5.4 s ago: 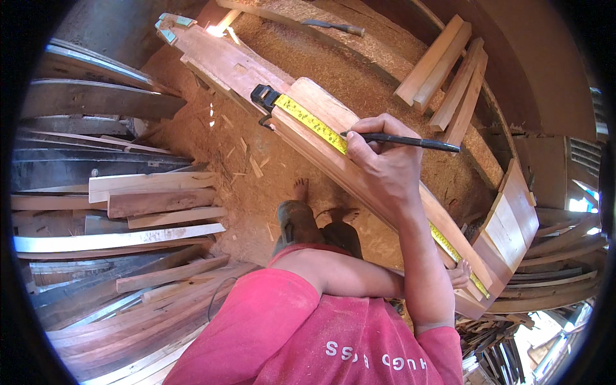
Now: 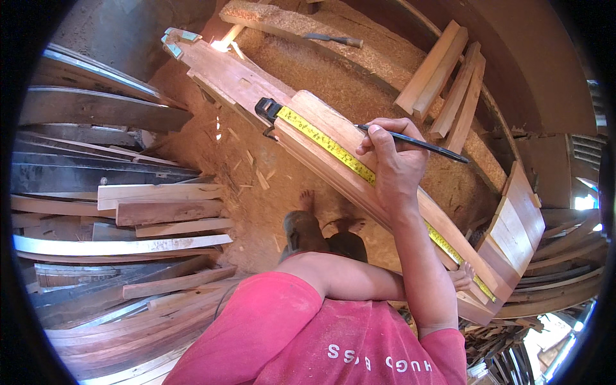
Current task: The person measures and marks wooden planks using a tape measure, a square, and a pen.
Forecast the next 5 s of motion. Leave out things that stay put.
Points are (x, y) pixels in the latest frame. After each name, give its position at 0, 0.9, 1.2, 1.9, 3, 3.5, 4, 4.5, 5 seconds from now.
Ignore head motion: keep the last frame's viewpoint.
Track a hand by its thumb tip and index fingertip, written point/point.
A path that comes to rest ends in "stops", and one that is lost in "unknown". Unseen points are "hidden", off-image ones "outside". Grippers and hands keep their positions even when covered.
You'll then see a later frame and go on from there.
black pen: (414, 142) (413, 143) (414, 144) (377, 122) (374, 125) (371, 124) (505, 255) (475, 298) (474, 297)
left hand: (453, 283)/(467, 273) (451, 279)/(466, 268) (454, 275)/(468, 264) (456, 269)/(470, 257) (457, 266)/(470, 253) (454, 268)/(467, 255) (456, 284)/(471, 271) (453, 287)/(468, 274) (348, 124)/(332, 99)
right hand: (373, 125)/(374, 125) (371, 127)/(371, 127) (371, 128)/(372, 127) (326, 119)/(329, 122) (326, 123)/(330, 125) (326, 122)/(329, 125) (512, 215)/(515, 203) (476, 286)/(480, 281) (477, 286)/(484, 281)

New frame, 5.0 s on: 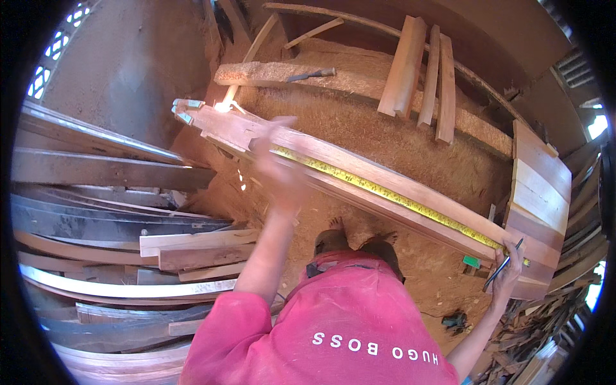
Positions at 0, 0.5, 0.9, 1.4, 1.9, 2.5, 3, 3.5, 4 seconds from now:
yellow tape measure with black case: (258, 145) (248, 146) (212, 118) (229, 133) (238, 134) (248, 136) (212, 126) stops
black pen: (503, 264) (508, 260) (523, 265) (529, 259) (521, 264) (520, 268) (524, 275) stops
left hand: (302, 136)/(285, 122) (254, 144)/(249, 141) (230, 115)/(207, 102) (197, 111)/(184, 103) (209, 114)/(197, 105) (216, 114)/(205, 104) (227, 125)/(208, 110) stops
right hand: (502, 250)/(509, 243) (506, 243)/(512, 246) (524, 240)/(527, 243) (520, 246)/(523, 239) (513, 248)/(517, 246) (514, 251)/(518, 251) (518, 255)/(520, 258) stops

